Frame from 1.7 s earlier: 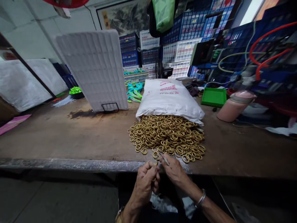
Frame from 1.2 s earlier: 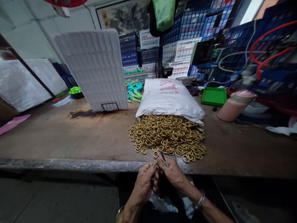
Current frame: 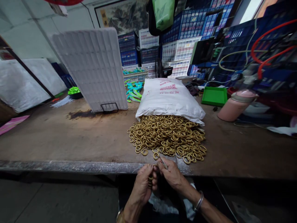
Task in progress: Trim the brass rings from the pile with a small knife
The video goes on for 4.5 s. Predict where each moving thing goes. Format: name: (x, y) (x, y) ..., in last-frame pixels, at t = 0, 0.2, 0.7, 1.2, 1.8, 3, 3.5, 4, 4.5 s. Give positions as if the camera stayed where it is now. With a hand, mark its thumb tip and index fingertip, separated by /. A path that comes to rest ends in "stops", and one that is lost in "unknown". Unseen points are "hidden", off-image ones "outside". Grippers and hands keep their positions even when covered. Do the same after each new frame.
small knife with white handle: (163, 163) (164, 160) (156, 154) (159, 155) (159, 156) (145, 151) (149, 150) (163, 152) (169, 153)
bunch of brass rings: (150, 180) (147, 179) (146, 179) (147, 179) (147, 180) (141, 176) (142, 175) hidden hidden
left hand: (151, 164)/(155, 169) (148, 163)/(151, 166) (147, 164)/(149, 170) (148, 164)/(150, 169) (149, 167)/(150, 171) (142, 161)/(143, 165) (144, 162)/(144, 163) (156, 155)/(157, 151) (161, 155)/(162, 158)
right hand: (158, 161)/(160, 169) (160, 158)/(160, 163) (160, 157)/(158, 154) (163, 158)/(160, 156) (162, 159)/(160, 158) (149, 155)/(146, 150) (154, 153)/(151, 151) (157, 153)/(159, 156) (162, 152)/(163, 159)

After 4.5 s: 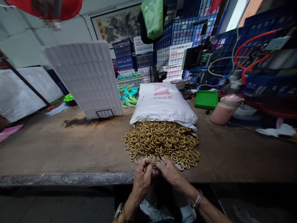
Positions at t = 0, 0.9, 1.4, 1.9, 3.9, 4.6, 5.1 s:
small knife with white handle: (161, 160) (162, 165) (162, 164) (158, 169) (166, 184) (171, 182) (176, 185)
brass ring: (153, 164) (153, 168) (154, 167) (151, 166) hidden (161, 189) (166, 185)
left hand: (153, 164)/(154, 167) (155, 170)/(155, 170) (153, 166)/(153, 169) (153, 167)/(151, 172) (164, 181)/(161, 181) (161, 193)/(165, 196) (168, 185)/(167, 192)
right hand: (155, 160)/(157, 168) (155, 162)/(157, 169) (161, 167)/(159, 168) (166, 174)/(158, 168) (166, 193)/(159, 184) (164, 183)/(166, 196) (169, 182)/(172, 191)

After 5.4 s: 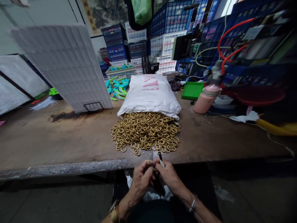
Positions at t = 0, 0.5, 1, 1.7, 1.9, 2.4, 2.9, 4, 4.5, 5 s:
small knife with white handle: (161, 160) (163, 162) (159, 160) (163, 159) (161, 154) (158, 151) (155, 154) (153, 154) (149, 164) (156, 149)
brass ring: (154, 165) (155, 165) (150, 167) (151, 172) (149, 173) (142, 176) hidden hidden hidden hidden
brass ring: hidden hidden hidden hidden hidden hidden (147, 160) (145, 161) (140, 161) (142, 165)
left hand: (154, 166)/(155, 165) (157, 165)/(156, 168) (148, 168)/(149, 172) (150, 173)/(150, 180) (148, 168)/(150, 175) (145, 163)/(146, 171) (147, 161)/(148, 158) (143, 160)/(145, 167) (143, 161)/(142, 168) (142, 162)/(145, 169)
right hand: (154, 163)/(155, 167) (156, 161)/(157, 169) (152, 161)/(153, 170) (168, 163)/(162, 158) (165, 157)/(163, 154) (162, 153)/(161, 151) (149, 158)/(152, 160) (149, 157)/(149, 164) (155, 168)/(149, 165) (158, 149)/(157, 146)

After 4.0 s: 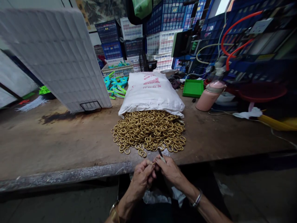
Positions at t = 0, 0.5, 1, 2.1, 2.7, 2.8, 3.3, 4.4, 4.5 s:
small knife with white handle: (161, 155) (156, 166) (163, 149) (160, 156) (160, 155) (160, 154) (159, 154) (155, 159) (155, 159)
left hand: (153, 163)/(154, 171) (153, 164)/(152, 171) (152, 165)/(155, 173) (153, 166)/(155, 166) (154, 165)/(154, 169) (153, 164)/(153, 168) (148, 163)/(149, 166) (148, 164)/(149, 173) (148, 164)/(149, 173)
right hand: (157, 158)/(158, 166) (163, 170)/(156, 167) (165, 149)/(164, 146) (153, 157)/(154, 161) (152, 158)/(152, 164) (151, 157)/(152, 164) (152, 155)/(151, 164) (149, 159)/(151, 166) (149, 159)/(151, 167)

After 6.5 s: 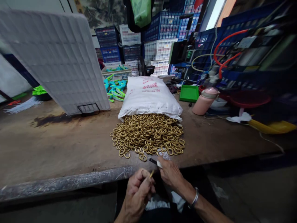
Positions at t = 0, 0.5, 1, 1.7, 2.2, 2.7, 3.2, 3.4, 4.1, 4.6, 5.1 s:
small knife with white handle: (157, 163) (170, 151) (165, 156) (156, 161) (155, 166) (156, 167) (153, 168) (153, 168) (156, 166) (154, 171) (157, 170)
brass ring: (152, 174) (148, 167) hidden hidden hidden hidden hidden hidden hidden hidden hidden
brass ring: hidden hidden (162, 159) (151, 170) (148, 167) (147, 167) (146, 168) (146, 169) (148, 168) (146, 175) (150, 175)
small bunch of brass rings: hidden (143, 181) (144, 180) hidden hidden hidden hidden hidden (137, 179) (135, 182) hidden
left hand: (151, 173)/(150, 181) (147, 166)/(148, 164) (148, 167)/(148, 169) (149, 171)/(152, 169) (147, 169)/(148, 171) (146, 167)/(146, 176) (147, 170)/(148, 177) (148, 171)/(148, 177) (135, 161)/(140, 167) (131, 163)/(138, 170) (145, 169)/(147, 175)
right hand: (164, 168)/(158, 165) (170, 153)/(171, 151) (164, 158)/(163, 158) (149, 168)/(149, 169) (150, 164)/(152, 171) (150, 165)/(151, 172) (146, 167)/(151, 174) (147, 166)/(152, 174) (150, 165)/(151, 172) (147, 169)/(151, 177) (151, 170)/(155, 177)

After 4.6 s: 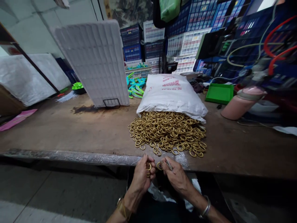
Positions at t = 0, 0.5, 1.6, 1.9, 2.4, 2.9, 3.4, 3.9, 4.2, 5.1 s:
small knife with white handle: (168, 164) (171, 165) (174, 160) (174, 159) (174, 164) (168, 168) (178, 154) (175, 152) (175, 156) (173, 159)
brass ring: (160, 166) (163, 167) (166, 165) (166, 165) (166, 165) (164, 165) (170, 185) hidden hidden hidden
left hand: (146, 153)/(152, 160) (159, 161)/(160, 167) (165, 165)/(166, 171) (165, 165)/(166, 172) (168, 164)/(166, 171) (167, 163)/(163, 169) (173, 182)/(169, 186) (176, 185)/(175, 186) (174, 167)/(169, 165) (167, 161)/(167, 170)
right hand: (161, 161)/(164, 169) (165, 162)/(167, 170) (168, 161)/(170, 171) (168, 162)/(169, 172) (169, 162)/(167, 168) (172, 174)/(166, 172) (181, 159)/(176, 156) (178, 153)/(177, 151) (179, 160)/(175, 156) (167, 158)/(169, 164)

